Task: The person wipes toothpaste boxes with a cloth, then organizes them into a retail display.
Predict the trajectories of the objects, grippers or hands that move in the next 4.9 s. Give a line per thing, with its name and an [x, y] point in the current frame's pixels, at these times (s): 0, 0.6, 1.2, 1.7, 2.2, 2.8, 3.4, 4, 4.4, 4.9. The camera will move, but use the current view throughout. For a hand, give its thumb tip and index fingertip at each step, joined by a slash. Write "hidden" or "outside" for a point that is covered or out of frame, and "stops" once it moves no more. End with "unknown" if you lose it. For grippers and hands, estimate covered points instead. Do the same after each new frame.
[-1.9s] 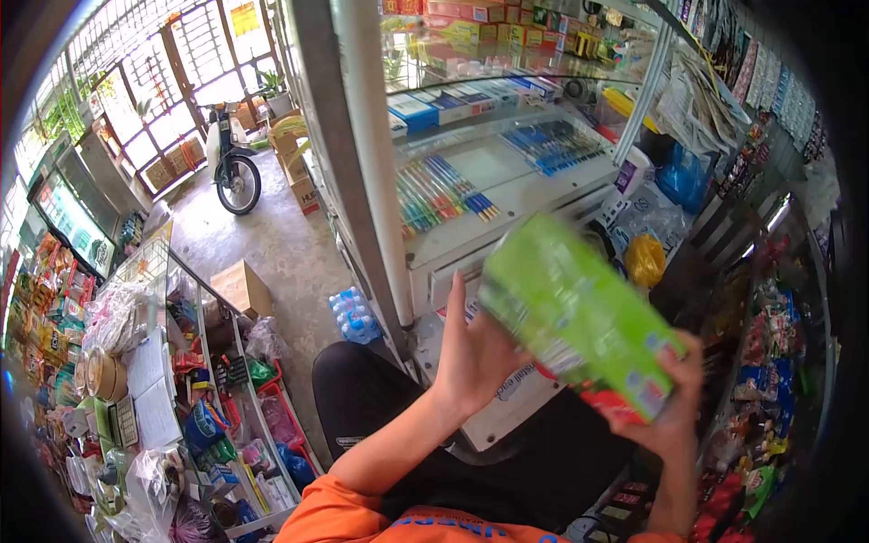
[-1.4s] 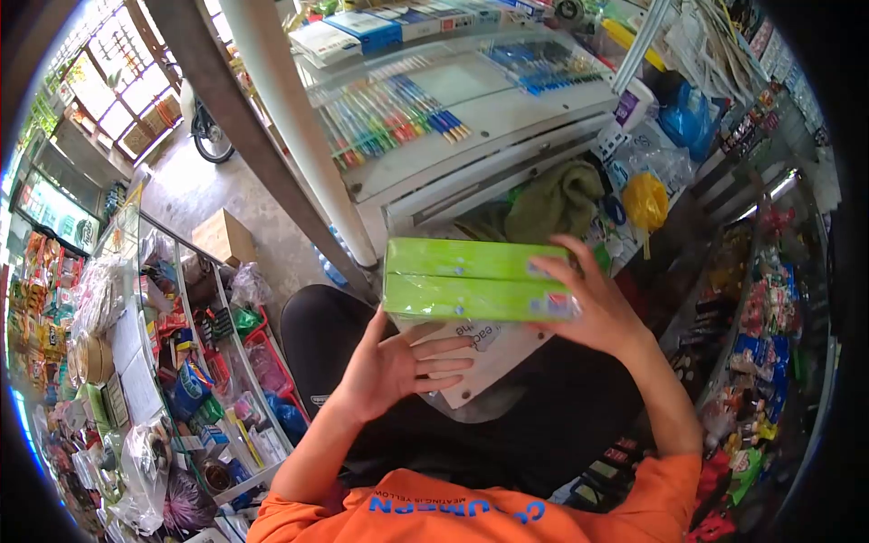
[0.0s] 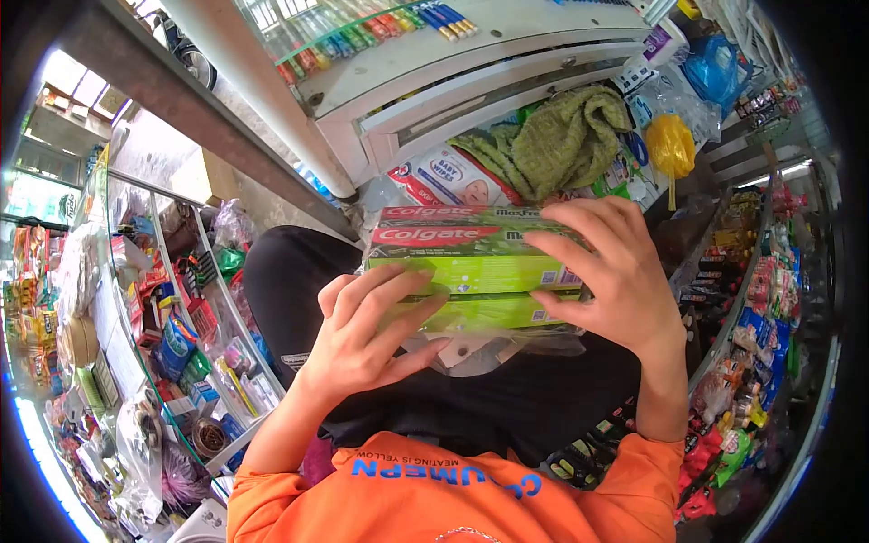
plastic-wrapped pack of green toothpaste boxes: [475, 271] [472, 274] [480, 295] [466, 293] [488, 306] [506, 292] stops
green Colgate toothpaste box: [475, 255] [463, 256] [472, 270] [466, 271] [556, 234] [618, 199] [600, 144] [571, 91] [567, 98] [578, 125]
green Colgate toothpaste box: [478, 312] [470, 300] [483, 311] [472, 312] [491, 307] [502, 306] stops
green cloth: [557, 143] [557, 143] [557, 143] [557, 143] [557, 143] [557, 143] [582, 145] [607, 148] [668, 143] [568, 134]
left hand: [432, 336]/[435, 298] [412, 306]/[389, 223] [425, 344]/[363, 236] [440, 331]/[416, 255] [439, 335]/[388, 229] [539, 145]/[504, 64] [570, 190]/[552, 145] [550, 135]/[537, 109] [512, 100]/[529, 116] [511, 115]/[534, 110]
right hand: [549, 288]/[544, 244] [544, 281]/[535, 231] [554, 278]/[536, 232] [526, 277]/[506, 236] [636, 262]/[602, 186] [667, 226]/[637, 147] [685, 124]/[668, 107] [625, 135]/[631, 132] [752, 168]/[744, 144] [549, 212]/[555, 128]

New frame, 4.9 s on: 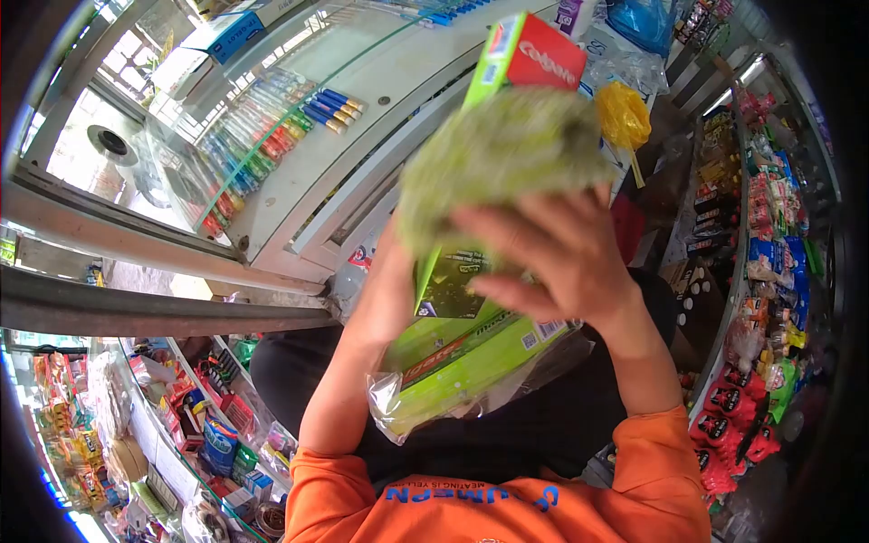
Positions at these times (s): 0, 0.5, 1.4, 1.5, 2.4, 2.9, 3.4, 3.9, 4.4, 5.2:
green Colgate toothpaste box: [492, 170] [449, 148] [517, 174] [519, 203] [506, 169] [408, 136] [590, 193] [363, 118] [536, 133] [586, 141]
green cloth: [502, 160] [450, 255] [474, 215] [542, 131] [586, 185] [513, 209] [646, 68] [462, 212] [604, 87] [640, 118]
left hand: [412, 198]/[447, 166] [290, 187]/[411, 134] [310, 198]/[460, 162] [370, 188]/[492, 177] [432, 205]/[457, 163] [347, 204]/[363, 136] [555, 244]/[514, 121] [369, 125]/[297, 88] [525, 219]/[461, 96] [605, 284]/[526, 121]
right hand: [479, 285]/[450, 206] [450, 364]/[403, 329] [503, 269]/[473, 205] [561, 200]/[549, 120] [581, 189]/[602, 118] [482, 284]/[469, 194] [695, 62]/[609, 34] [436, 265]/[445, 154] [658, 60]/[588, 20] [542, 200]/[635, 97]

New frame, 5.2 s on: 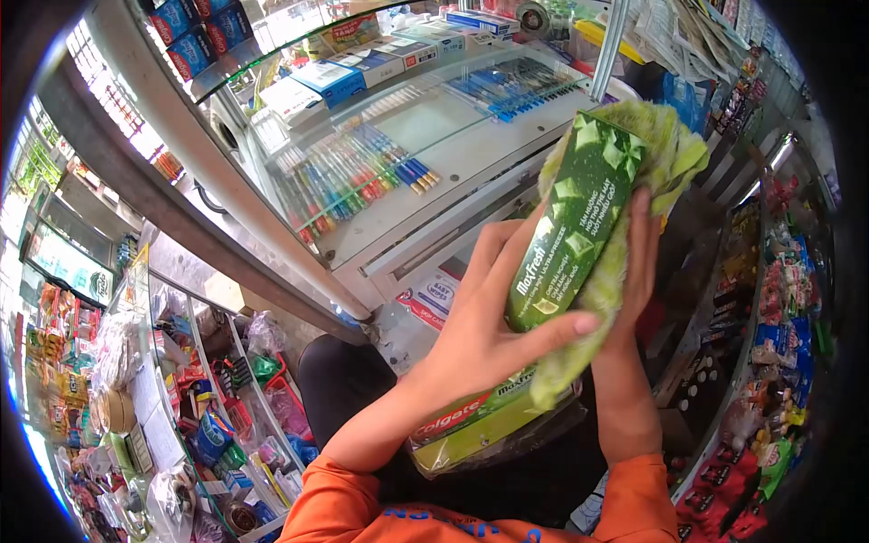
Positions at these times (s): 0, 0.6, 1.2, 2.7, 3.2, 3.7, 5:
green Colgate toothpaste box: [576, 224] [410, 152] [403, 173] [504, 295] outside [290, 13] hidden
green Colgate toothpaste box: [489, 424] [489, 424] [489, 424] [489, 424] [489, 424] [489, 424] [495, 405]
green cloth: [631, 210] [505, 257] [492, 274] hidden [448, 338] [448, 338] [496, 277]
left hand: [581, 314]/[543, 210] [406, 217]/[350, 144] [403, 203]/[356, 151] [433, 232]/[514, 216] [360, 222]/[511, 229] [377, 267]/[497, 257] [516, 364]/[514, 348]
right hand: [548, 260]/[612, 196] [467, 301]/[470, 243] [473, 294]/[467, 243] [627, 268]/[576, 167] outside outside [515, 264]/[521, 230]

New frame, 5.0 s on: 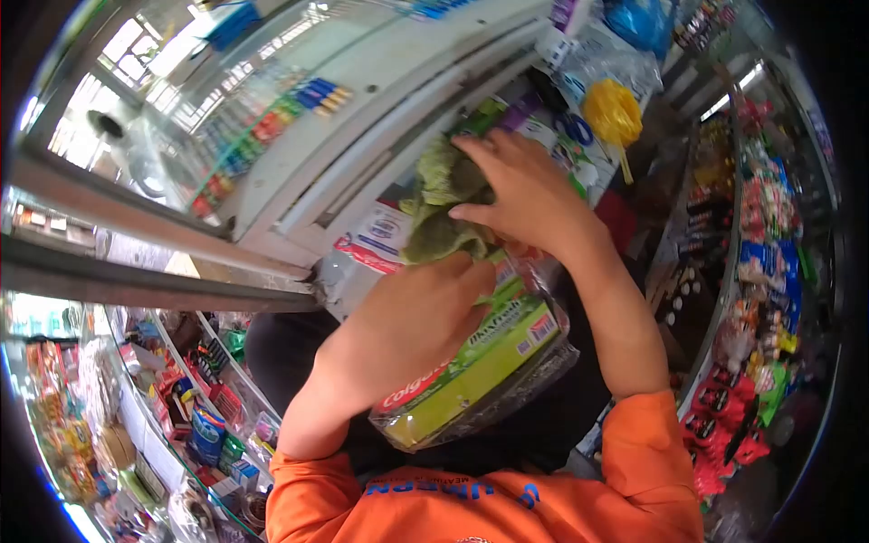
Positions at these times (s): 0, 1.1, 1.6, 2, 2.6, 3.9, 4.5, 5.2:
green Colgate toothpaste box: [470, 364] [377, 141] [424, 176] [325, 173] [257, 299] [228, 299] [247, 221] [266, 229]
green cloth: [445, 204] [437, 203] [464, 44] [374, 239] [607, 103] [539, 186] [425, 281] [415, 287]
left hand: [486, 314]/[482, 294] [335, 107]/[397, 72] [411, 118]/[425, 77] [265, 152]/[317, 116] [396, 217]/[418, 92] [397, 188]/[342, 73] [217, 181]/[264, 110] [192, 205]/[238, 154]
right hand: [468, 183]/[470, 142] [392, 364]/[366, 332] [428, 183]/[459, 37] [392, 373]/[346, 278] [491, 312]/[542, 112] [486, 339]/[549, 186] [418, 419]/[400, 270] [418, 439]/[366, 307]

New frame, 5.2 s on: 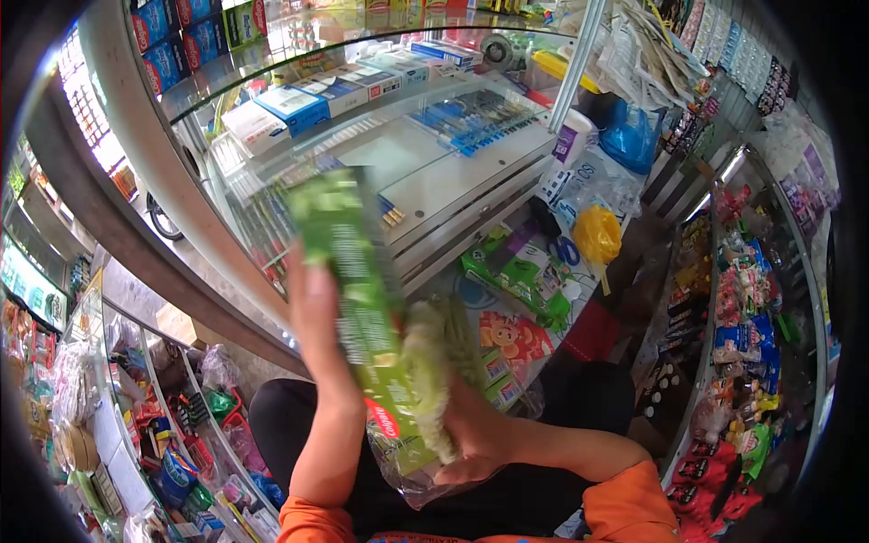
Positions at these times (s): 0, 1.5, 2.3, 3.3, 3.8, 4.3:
green Colgate toothpaste box: [360, 305] [364, 285] [413, 302] [479, 208] [474, 244] [474, 290]
green cloth: [437, 369] [426, 354] [490, 354] [462, 334] stops
left hand: [300, 272]/[327, 243] [302, 257]/[288, 214] [327, 294]/[368, 230] [267, 247]/[378, 221] [314, 244]/[371, 222] [319, 246]/[354, 205]
right hand: [432, 483]/[403, 378] [448, 455]/[398, 327] [482, 381]/[466, 283] [668, 102]/[605, 85] [612, 279]/[619, 260] [585, 377]/[624, 249]

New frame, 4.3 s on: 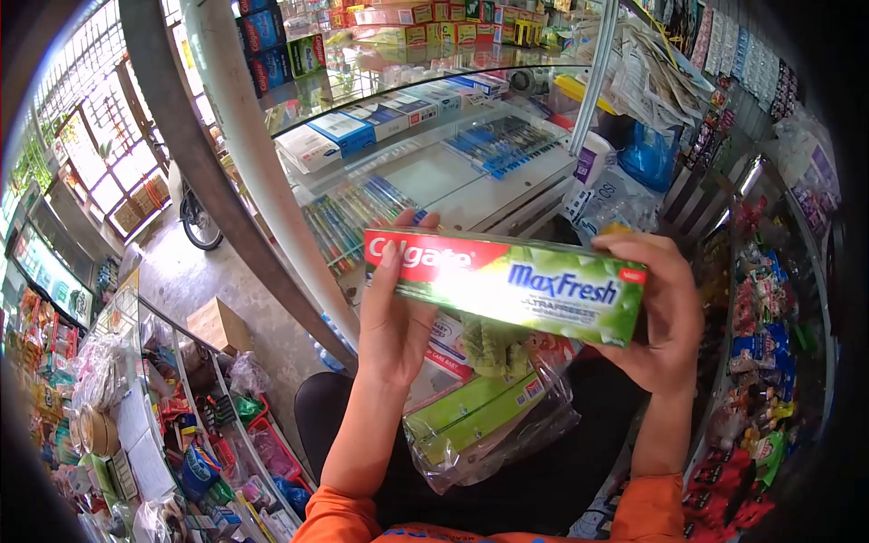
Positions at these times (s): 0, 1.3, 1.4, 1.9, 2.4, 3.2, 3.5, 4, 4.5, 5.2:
green Colgate toothpaste box: [505, 282] [337, 46] [337, 50] [337, 50] [337, 50] [337, 50] [337, 50] [337, 50] [337, 50] hidden
green Colgate toothpaste box: [483, 418] [483, 418] [483, 418] [483, 418] [483, 418] [489, 419] [480, 422] [480, 411] [460, 355] [521, 314]
green cloth: [497, 348] [497, 348] [497, 348] [497, 348] [515, 302] [523, 305] [524, 307] [517, 313] [524, 305] [530, 232]
left hand: [387, 244]/[408, 217] [392, 262]/[425, 262] [388, 257]/[421, 257] [427, 269]/[442, 269] [521, 366]/[516, 355] [493, 404]/[497, 367] [498, 421]/[502, 392] [497, 423]/[494, 401] [469, 373]/[451, 338] [472, 390]/[449, 279]
right hand: [592, 348]/[615, 245] [336, 13]/[339, 23] [349, 10]/[342, 3] [520, 273]/[513, 268] [521, 331]/[525, 318] [532, 305]/[538, 297] [523, 332]/[530, 312] [523, 363]/[523, 332] [535, 315]/[530, 300] [678, 292]/[667, 241]

